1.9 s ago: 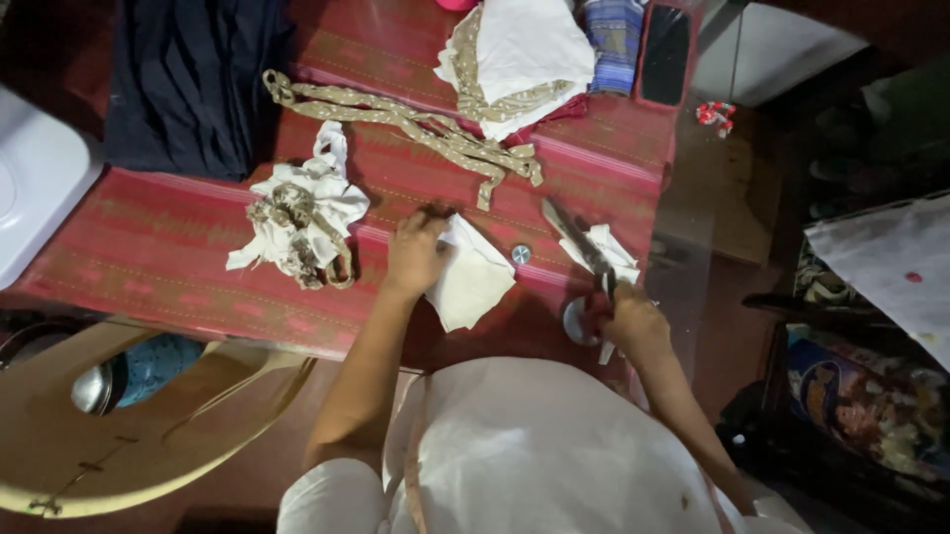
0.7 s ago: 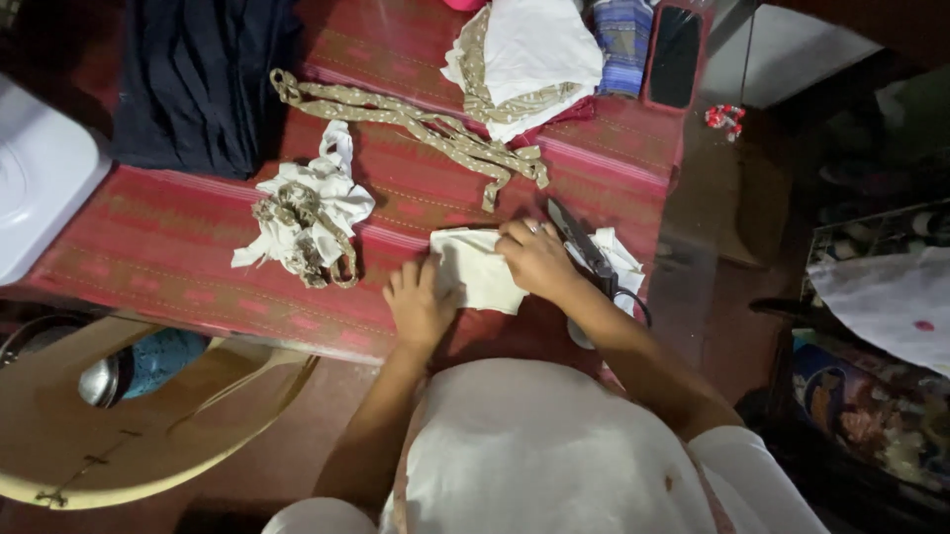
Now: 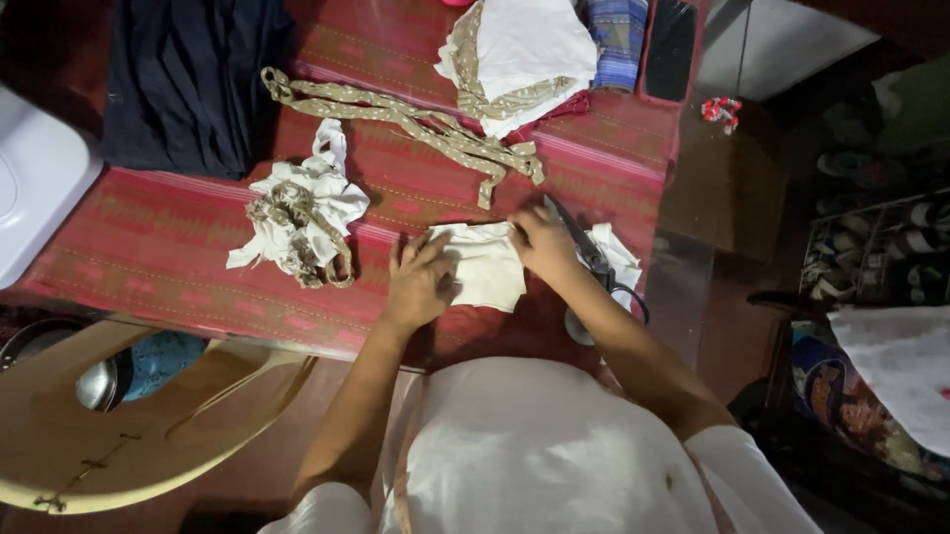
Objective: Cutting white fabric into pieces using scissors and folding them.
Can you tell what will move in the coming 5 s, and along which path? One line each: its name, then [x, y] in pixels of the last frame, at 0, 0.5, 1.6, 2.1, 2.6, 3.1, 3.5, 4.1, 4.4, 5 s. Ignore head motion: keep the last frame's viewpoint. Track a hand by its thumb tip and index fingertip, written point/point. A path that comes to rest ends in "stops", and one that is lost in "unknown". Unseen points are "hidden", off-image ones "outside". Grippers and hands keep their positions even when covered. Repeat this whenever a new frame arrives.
white fabric piece: [481, 266] [482, 263] [479, 264] [479, 265] [482, 266] [487, 263] [484, 274] [487, 265] [498, 241] [473, 243]
left hand: [458, 286]/[453, 275] [460, 290]/[458, 265] [437, 241]/[434, 223] [451, 277]/[453, 268] [454, 245]/[449, 232] [468, 264]/[466, 237] [472, 262]/[468, 240] [468, 258]/[501, 240] [472, 253]/[502, 217] [494, 324]/[513, 294]
right hand: [508, 230]/[509, 225] [517, 224]/[522, 219] [519, 234]/[513, 224] [517, 248]/[515, 243] [511, 246]/[510, 224] [525, 285]/[535, 285] [504, 254]/[503, 221] [546, 249]/[549, 222] [558, 265]/[559, 242] [585, 300]/[588, 279]

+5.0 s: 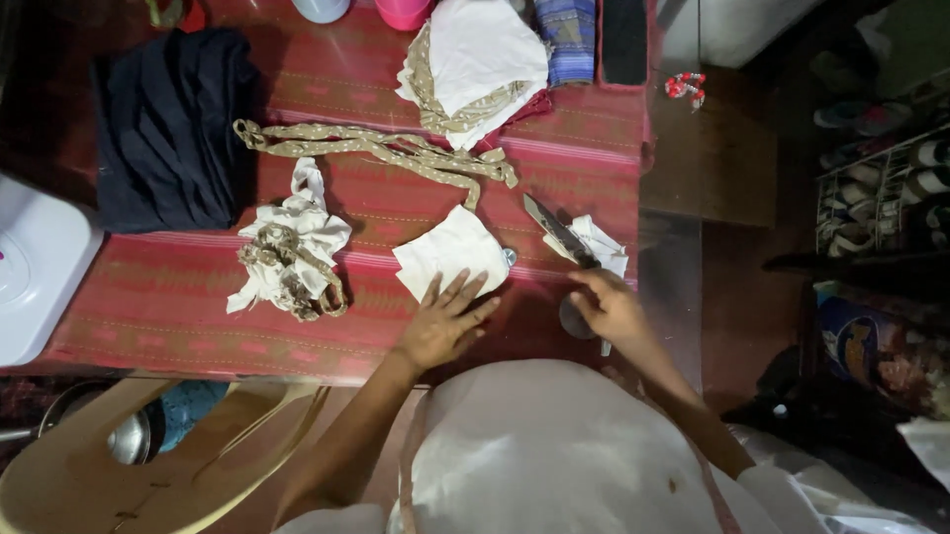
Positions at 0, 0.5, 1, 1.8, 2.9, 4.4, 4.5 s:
white fabric piece: [451, 255] [454, 257] [451, 263] [452, 261] [458, 264] [433, 263] [435, 264]
left hand: [484, 331]/[498, 299] [452, 296]/[436, 282] [405, 269]/[402, 268] [413, 259]/[395, 248] [431, 265]/[416, 242] [405, 264]/[394, 260] [408, 265]/[399, 254]
right hand: [571, 295]/[572, 274] [547, 302]/[543, 284] [477, 307]/[464, 289] [470, 302]/[463, 289] [475, 285]/[465, 252] [518, 339]/[513, 319] [520, 342]/[510, 319]

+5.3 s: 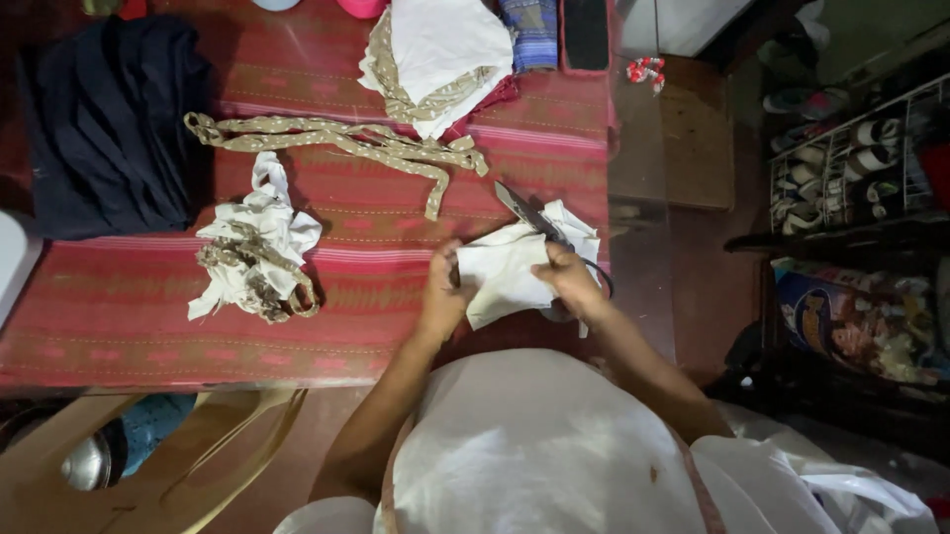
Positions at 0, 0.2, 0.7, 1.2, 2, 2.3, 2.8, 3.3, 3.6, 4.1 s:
black-handled metal scissors: [549, 234] [549, 234] [549, 234] [549, 234] [549, 234] [549, 234] [554, 237] [618, 241] [631, 265] [624, 254]
white fabric piece: [502, 274] [501, 273] [499, 271] [506, 265] [442, 36] [451, 43] [455, 27] [444, 33] stops
white fabric piece: [508, 271] [504, 269] [500, 268] [506, 265] [445, 30] [454, 38] hidden hidden hidden hidden
white fabric scraps: [573, 234] [573, 234] [573, 234] [573, 234] [573, 234] [573, 234] [573, 234] [577, 262] [574, 292] [327, 219]
left hand: [477, 283]/[455, 244] [479, 299]/[482, 268] [483, 305]/[471, 266] [483, 282]/[474, 273] [414, 28]/outside [404, 60]/[407, 9] [497, 113]/[495, 72] [569, 226]/[575, 195] [579, 292]/[589, 260] [314, 242]/[310, 216]
right hand: [528, 267]/[529, 249] [522, 266]/[527, 250] [535, 261]/[534, 238] [513, 283]/[512, 264] [554, 279]/[554, 258] [556, 282]/[555, 263] [572, 292]/[575, 262] [625, 287]/[637, 258] [634, 307]/[644, 287] [629, 297]/[633, 288]

